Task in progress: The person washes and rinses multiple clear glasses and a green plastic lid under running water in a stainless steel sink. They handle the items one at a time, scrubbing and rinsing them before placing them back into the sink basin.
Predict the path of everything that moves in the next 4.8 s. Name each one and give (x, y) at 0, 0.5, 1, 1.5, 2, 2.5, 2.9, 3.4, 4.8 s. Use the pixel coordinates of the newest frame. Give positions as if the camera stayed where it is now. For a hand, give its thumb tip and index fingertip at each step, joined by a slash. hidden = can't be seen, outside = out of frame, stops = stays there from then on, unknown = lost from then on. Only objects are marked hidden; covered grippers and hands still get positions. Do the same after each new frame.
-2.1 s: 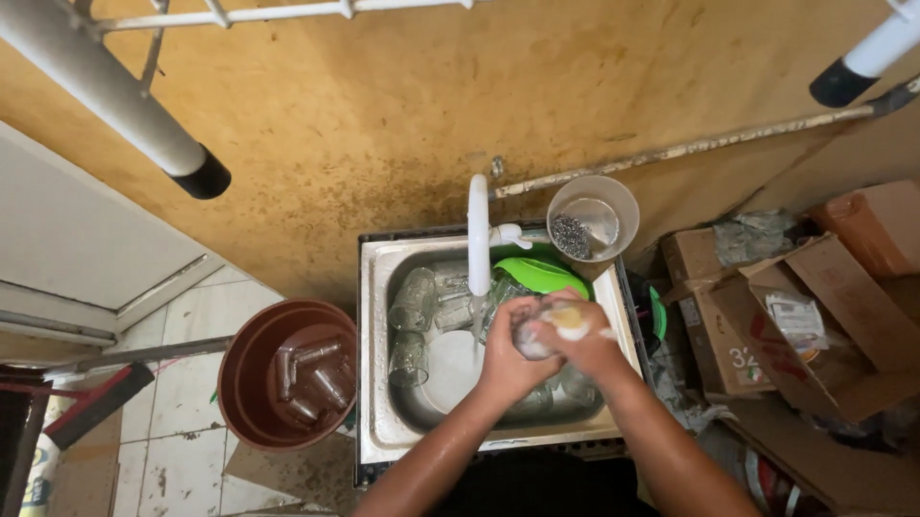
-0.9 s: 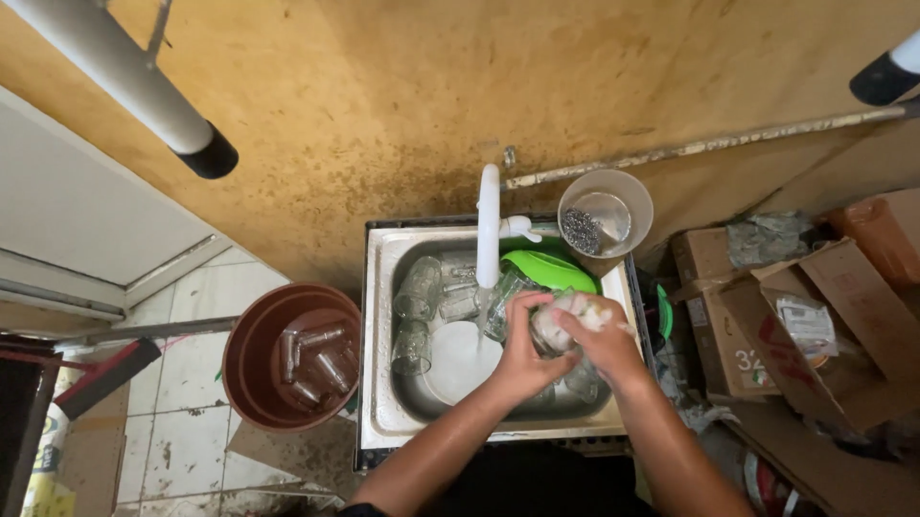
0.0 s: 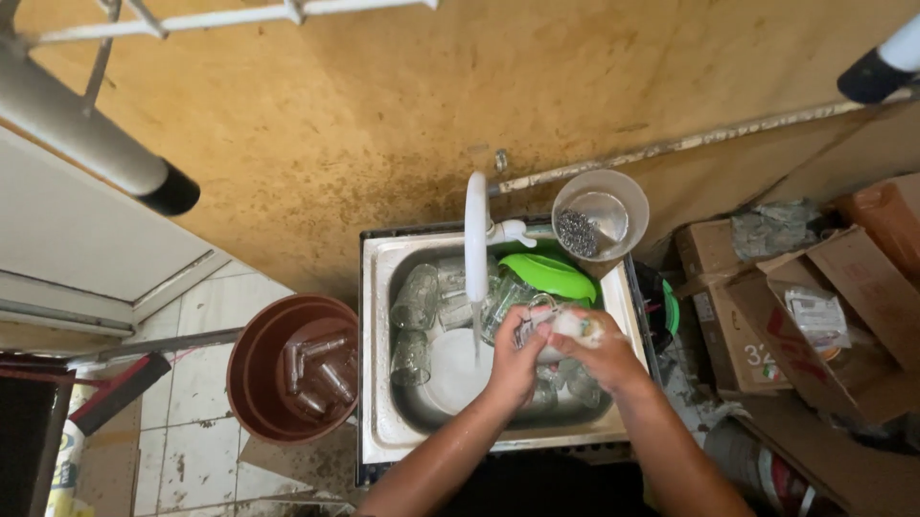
clear drinking glass: (548, 332) (548, 322) (542, 329) (474, 357) (470, 371) (466, 369) (471, 363) (479, 372) (478, 372)
yellow sponge: (578, 329) (625, 247) (614, 233) stops
left hand: (547, 322)/(539, 318) (532, 306)/(535, 305) (523, 310)/(534, 310) (462, 335)/(483, 345) (465, 346)/(484, 353) (460, 345)/(477, 356) (460, 343)/(482, 351) (468, 347)/(486, 353) (471, 354)/(477, 358)
right hand: (551, 347)/(575, 320) (626, 238)/(648, 220) (571, 268)/(562, 258) (467, 358)/(468, 344) (455, 364)/(462, 354) (449, 352)/(456, 350) (455, 382)/(466, 341) (458, 399)/(488, 345) (469, 397)/(486, 353)

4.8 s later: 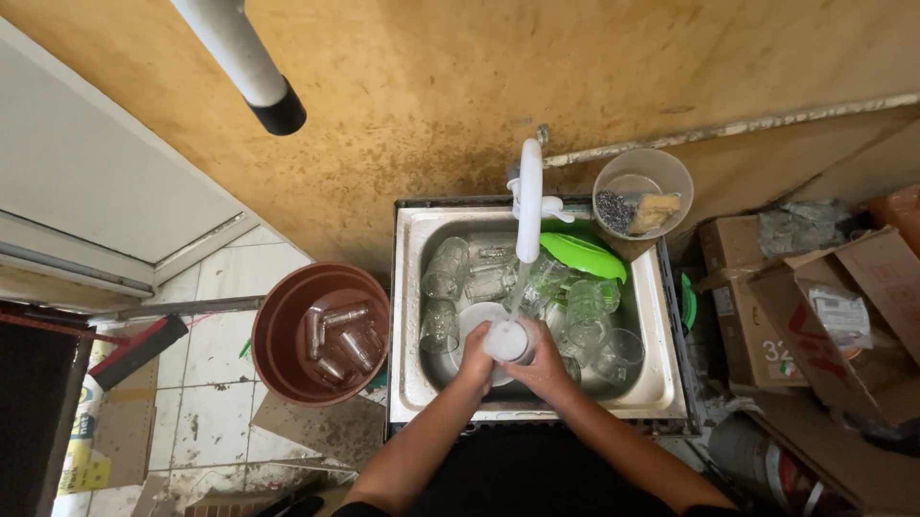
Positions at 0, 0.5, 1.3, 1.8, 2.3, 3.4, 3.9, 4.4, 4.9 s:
left hand: (501, 325)/(506, 329) (485, 311)/(500, 314) (496, 314)/(515, 326) (493, 314)/(499, 311) (476, 315)/(497, 320) (499, 315)/(511, 321) (504, 318)/(520, 323) (498, 317)/(510, 325) (505, 314)/(511, 322)

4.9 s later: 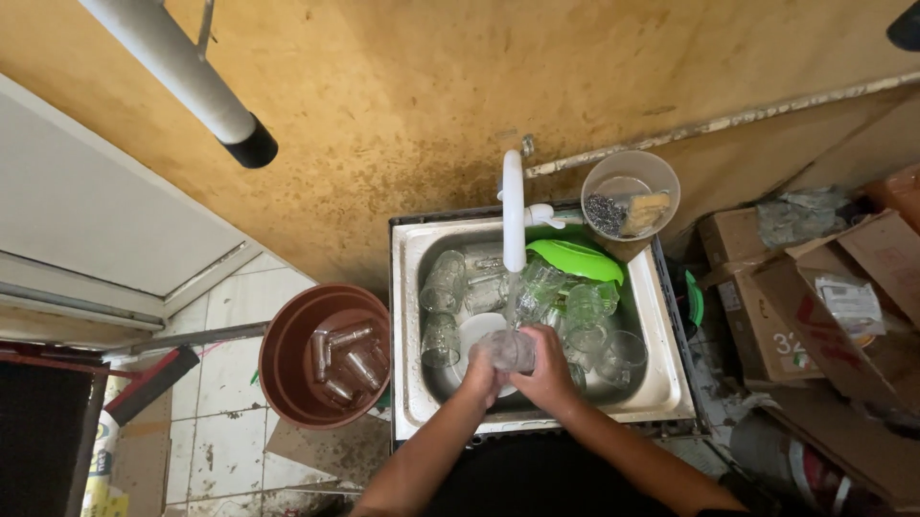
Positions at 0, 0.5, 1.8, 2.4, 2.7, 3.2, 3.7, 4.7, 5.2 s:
left hand: (505, 326)/(513, 333) (490, 320)/(513, 323) (489, 321)/(504, 331) (484, 329)/(498, 322) (496, 334)/(506, 332) (497, 334)/(505, 336) (508, 342)/(507, 349) (505, 332)/(516, 337) (504, 329)/(511, 336)

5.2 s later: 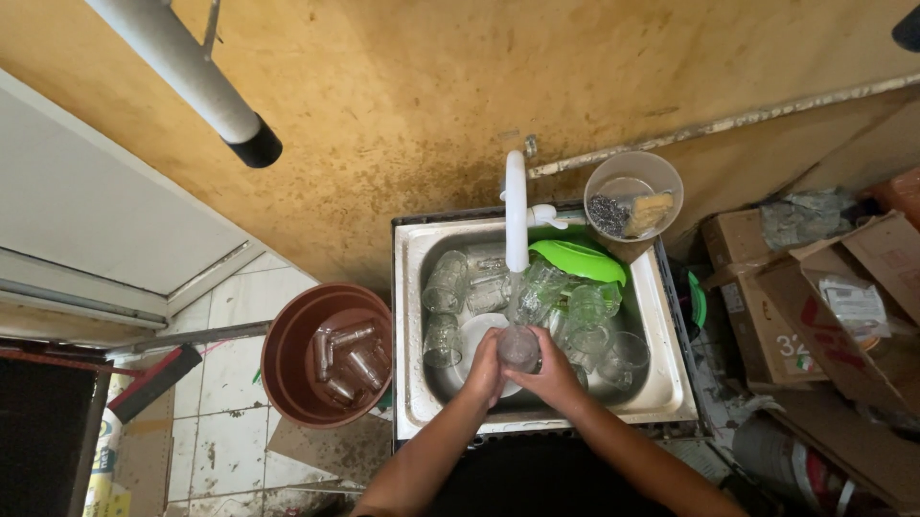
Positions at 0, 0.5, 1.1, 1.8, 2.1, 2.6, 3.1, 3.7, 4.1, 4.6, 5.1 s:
left hand: (503, 328)/(511, 335) (515, 345)/(512, 354) (510, 340)/(514, 350) (505, 335)/(521, 343) (504, 336)/(519, 343) (514, 341)/(523, 346) (509, 341)/(519, 347) (509, 331)/(521, 336) (512, 332)/(526, 340) (505, 345)/(518, 344) (510, 338)/(521, 340)
right hand: (505, 376)/(522, 333) (534, 365)/(539, 317) (520, 370)/(534, 319) (505, 374)/(526, 328) (503, 373)/(526, 328) (524, 371)/(543, 324) (522, 377)/(534, 329) (502, 379)/(523, 335) (506, 380)/(526, 336) (518, 384)/(522, 336) (503, 381)/(520, 338)

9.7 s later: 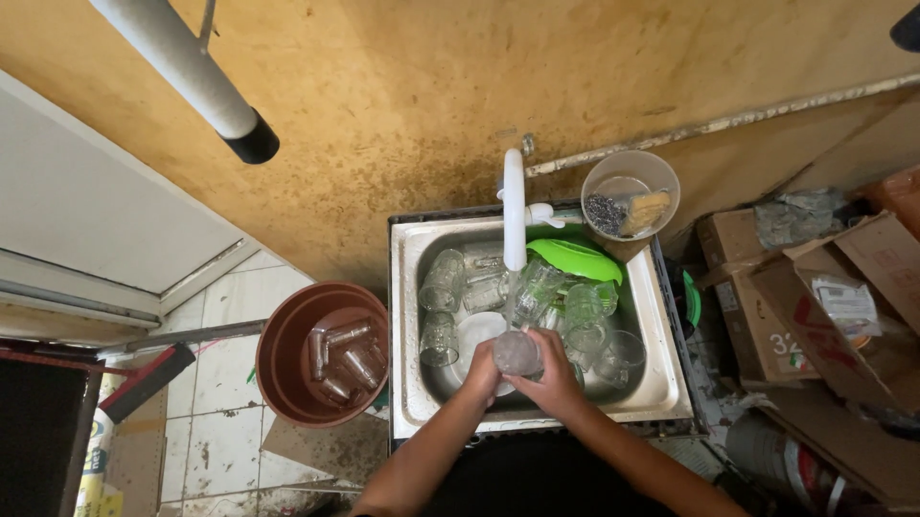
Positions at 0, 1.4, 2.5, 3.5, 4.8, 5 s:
left hand: (510, 337)/(521, 341) (503, 324)/(529, 337) (501, 322)/(530, 335) (516, 332)/(516, 324) (497, 329)/(523, 319) (480, 321)/(528, 319)
right hand: (505, 377)/(524, 333) (503, 378)/(524, 328) (504, 371)/(526, 330) (532, 352)/(515, 332) (515, 363)/(528, 329) (519, 359)/(530, 330)

